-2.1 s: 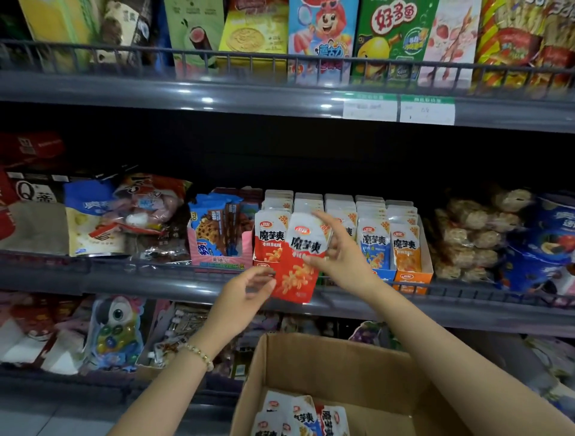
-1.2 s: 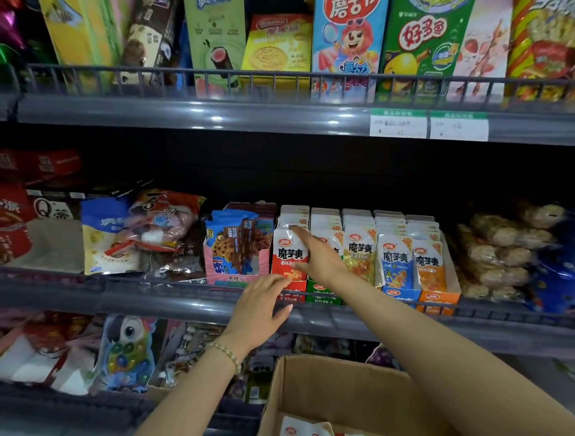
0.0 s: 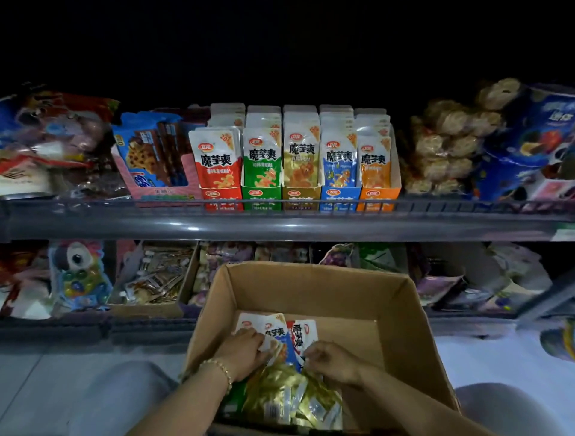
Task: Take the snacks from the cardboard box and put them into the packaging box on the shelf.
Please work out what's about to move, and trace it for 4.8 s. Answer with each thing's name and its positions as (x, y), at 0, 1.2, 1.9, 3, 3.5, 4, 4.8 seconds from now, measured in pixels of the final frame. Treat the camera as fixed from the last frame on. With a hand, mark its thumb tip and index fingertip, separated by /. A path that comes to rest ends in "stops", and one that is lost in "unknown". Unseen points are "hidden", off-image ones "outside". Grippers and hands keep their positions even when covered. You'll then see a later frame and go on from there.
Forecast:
gold konjac snack packets: (280, 388) (325, 308) (294, 303) (303, 256) (300, 217) (330, 112) (301, 159)
left hand: (273, 346)/(264, 339) (302, 328)/(292, 323) (288, 276)/(287, 265) (310, 265)/(314, 266) (300, 229)/(301, 209) (292, 186)/(289, 160) (292, 190)/(292, 185)
right hand: (304, 366)/(304, 359) (360, 302)/(354, 296) (306, 300)/(303, 280) (315, 242)/(323, 195) (311, 198)/(315, 163) (343, 103)/(360, 69) (306, 152)/(307, 116)

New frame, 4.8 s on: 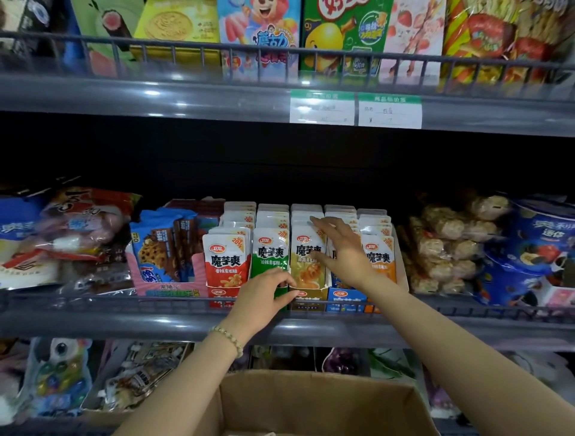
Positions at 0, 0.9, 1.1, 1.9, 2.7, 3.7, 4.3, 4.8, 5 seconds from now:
blue konjac snack packet: outside outside outside outside (265, 401) (264, 385) (264, 289) (294, 288) (323, 289)
gold konjac snack packet: hidden outside outside outside outside (309, 362) (318, 234) (309, 239) (307, 252)
left hand: (300, 292)/(299, 285) outside outside outside (273, 391)/(275, 385) (295, 368)/(293, 350) (269, 282)/(267, 270) (298, 285)/(286, 282) (328, 286)/(314, 281)
right hand: (312, 251)/(313, 218) outside outside outside outside/(308, 428) (314, 358)/(313, 303) (330, 234)/(339, 199) (323, 244)/(319, 224) (335, 271)/(333, 237)

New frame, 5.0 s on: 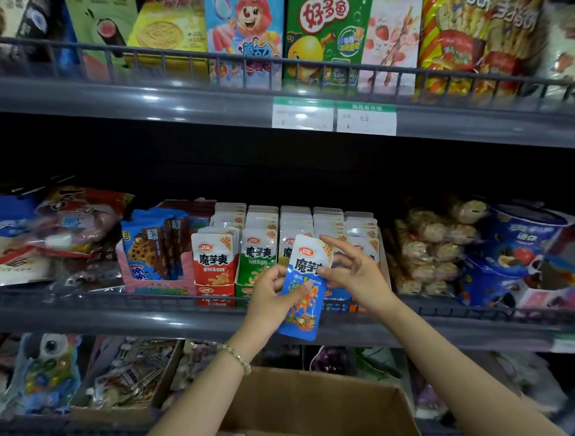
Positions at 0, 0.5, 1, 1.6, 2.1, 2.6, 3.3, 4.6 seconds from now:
blue konjac snack packet: (305, 288) (359, 226) (331, 262) stops
orange konjac snack packet: hidden hidden hidden hidden outside outside outside (321, 384)
gold konjac snack packets: outside outside outside outside outside outside (285, 424) (260, 411)
left hand: (311, 285)/(298, 280) (317, 291)/(314, 272) (317, 294)/(313, 274) (271, 429)/(273, 401) outside outside outside/(265, 430) (278, 377)/(290, 371)
right hand: (318, 270)/(316, 238) (373, 220)/(382, 193) (343, 254)/(339, 228) (328, 418)/(316, 389) outside outside (333, 435)/(329, 419) (322, 389)/(330, 369)

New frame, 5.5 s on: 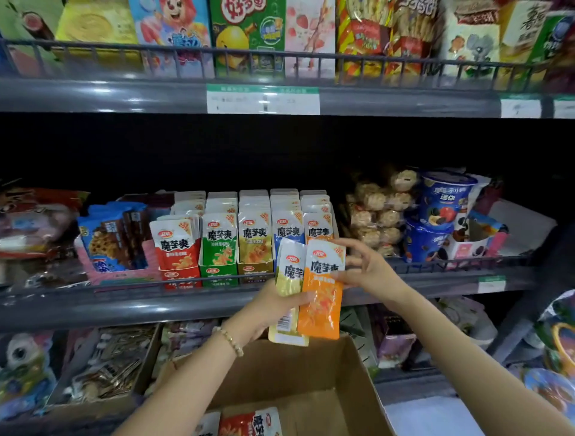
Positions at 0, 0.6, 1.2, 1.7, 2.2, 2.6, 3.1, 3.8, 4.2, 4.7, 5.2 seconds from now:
orange konjac snack packet: (322, 289) (320, 234) stops
gold konjac snack packets: (288, 293) (276, 267) (285, 259) (266, 245) (245, 263) (269, 210) (254, 238) stops
red konjac snack packets: (251, 424) (251, 424) (251, 424) (251, 424) (251, 424) (251, 424) (251, 424) (251, 424) (251, 424) outside outside
left hand: (315, 291)/(310, 281) (288, 267)/(282, 262) (293, 263)/(280, 248) (271, 259)/(270, 236) (244, 263)/(246, 256) (243, 264)/(240, 242) (246, 266)/(244, 260) (241, 387)/(244, 372) outside/(239, 433) outside outside/(237, 424)
right hand: (332, 276)/(330, 243) (327, 226)/(322, 208) (302, 223)/(294, 220) (269, 233)/(273, 229) (250, 250)/(246, 213) (275, 204)/(283, 174) (255, 237)/(250, 209) (265, 386)/(256, 360) outside/(274, 435) outside/(261, 416) (278, 422)/(278, 412)

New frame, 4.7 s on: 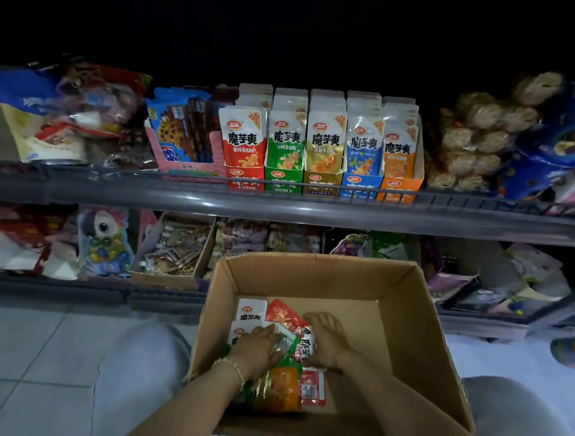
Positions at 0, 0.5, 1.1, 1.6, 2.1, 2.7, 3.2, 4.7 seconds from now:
red konjac snack packets: (293, 326) (308, 328) (314, 300) (296, 243) (254, 141) (241, 131) (243, 143) (243, 137)
left hand: (286, 348)/(283, 329) (290, 343)/(285, 315) (323, 313)/(316, 303) (308, 260)/(300, 226) (245, 172)/(233, 148) (242, 179)/(243, 155) (242, 178)/(238, 146) (272, 340)/(268, 324)
right hand: (300, 358)/(304, 314) (323, 321)/(325, 313) (325, 270)/(324, 257) (299, 227)/(305, 191) (263, 141)/(267, 90) (244, 130)/(236, 81) (249, 136)/(242, 106) (311, 356)/(315, 350)

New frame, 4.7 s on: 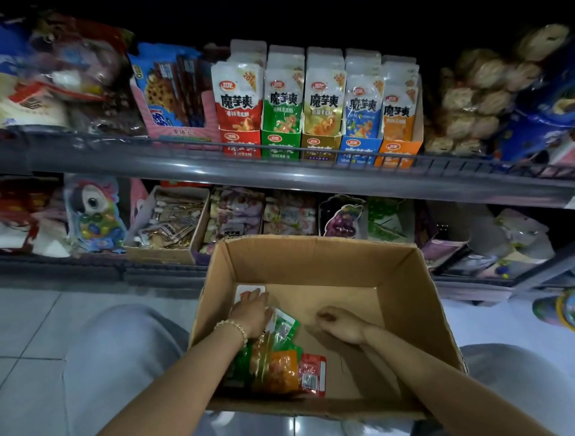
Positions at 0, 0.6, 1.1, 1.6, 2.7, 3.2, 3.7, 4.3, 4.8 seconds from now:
green konjac snack packet: (284, 330) (281, 314) (268, 301) (262, 309) (302, 317) (315, 288) (326, 214) (293, 197) (278, 79)
green konjac snack packet: hidden hidden (284, 346) (288, 339) (354, 353) (356, 273) (332, 250) (309, 231) (301, 145)
orange konjac snack packet: (282, 371) (282, 371) (282, 371) (291, 364) (374, 371) (374, 371) (374, 371) (374, 371) hidden
left hand: (272, 307)/(267, 293) (274, 294)/(267, 293) (273, 296)/(272, 290) (266, 301)/(268, 293) (291, 316)/(286, 300) (301, 258)/(294, 246) (336, 233)/(313, 219) (303, 227)/(304, 214) (283, 137)/(287, 135)
right hand: (310, 319)/(314, 315) (286, 312)/(288, 308) (303, 296)/(296, 314) (298, 336)/(299, 337) (354, 358)/(355, 342) (350, 274)/(340, 272) (327, 243)/(316, 240) (314, 223)/(330, 195) (309, 142)/(314, 89)

